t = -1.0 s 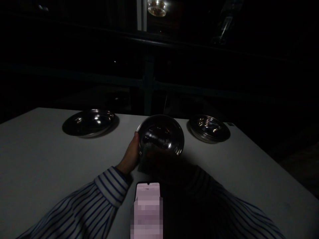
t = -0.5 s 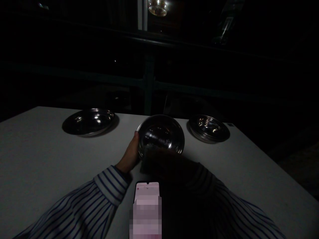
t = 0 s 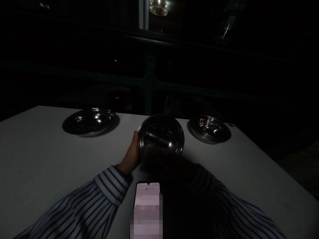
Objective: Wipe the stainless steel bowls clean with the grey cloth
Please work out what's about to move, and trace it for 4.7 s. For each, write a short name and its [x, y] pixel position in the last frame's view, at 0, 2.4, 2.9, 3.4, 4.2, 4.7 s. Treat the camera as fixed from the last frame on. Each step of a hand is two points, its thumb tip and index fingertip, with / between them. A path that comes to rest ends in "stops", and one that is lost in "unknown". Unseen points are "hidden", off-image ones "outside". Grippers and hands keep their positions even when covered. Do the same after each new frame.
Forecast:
grey cloth: [147, 160] hidden [169, 150] [164, 151] [145, 161] [148, 159]

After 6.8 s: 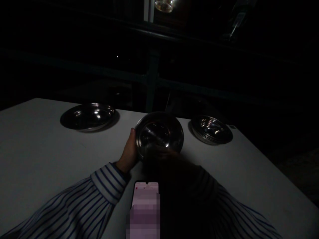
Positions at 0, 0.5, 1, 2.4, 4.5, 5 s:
grey cloth: hidden [161, 152] [169, 149] [144, 159] stops

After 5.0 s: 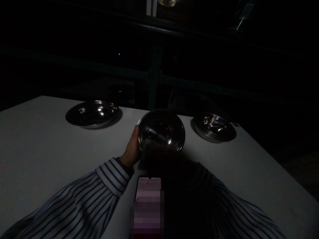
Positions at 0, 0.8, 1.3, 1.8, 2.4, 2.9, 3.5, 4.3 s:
grey cloth: [147, 155] [173, 143] [163, 147] [168, 144] [174, 142] [172, 143] [170, 144] [156, 150]
right hand: [154, 162]/[148, 162] [168, 157]/[163, 157] [161, 161]/[156, 158] [163, 160]/[159, 157] [167, 159]/[163, 157] unknown

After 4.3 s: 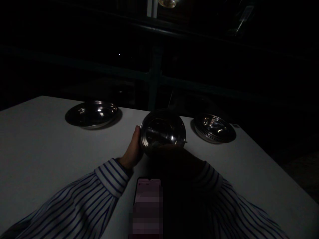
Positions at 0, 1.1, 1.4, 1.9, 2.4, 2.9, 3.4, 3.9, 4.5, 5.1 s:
grey cloth: [156, 150] [146, 152] [174, 142] [166, 143] [174, 141] [164, 145] [171, 144] [169, 144] [167, 145] [160, 145]
right hand: [158, 159]/[153, 155] [152, 158]/[144, 155] [164, 161]/[159, 157] [161, 161]/[157, 157] [165, 154]/[162, 155] [160, 157]/[155, 155] [162, 158]/[160, 159] [162, 161]/[159, 158] [160, 158]/[158, 156] [159, 155]/[156, 154]

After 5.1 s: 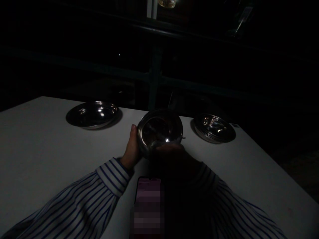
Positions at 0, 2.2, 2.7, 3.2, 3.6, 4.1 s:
grey cloth: [160, 145] hidden [148, 151] [149, 152] [149, 150] [169, 143]
left hand: [135, 124]/[153, 125] [140, 126]/[157, 128] [140, 126]/[156, 129] [139, 125]/[155, 126] [137, 125]/[152, 126] [132, 122]/[147, 122]

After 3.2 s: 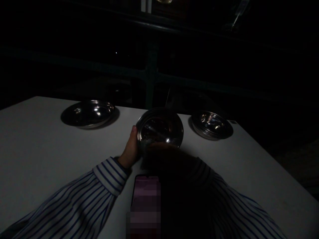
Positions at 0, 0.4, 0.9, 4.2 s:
grey cloth: [147, 150] [146, 149] [166, 141] [141, 155]
left hand: [135, 124]/[151, 124] [133, 124]/[149, 125] [128, 121]/[143, 121] [136, 124]/[150, 126]
right hand: [156, 158]/[147, 156] [155, 157]/[149, 155] [158, 157]/[157, 151] [155, 156]/[147, 155]

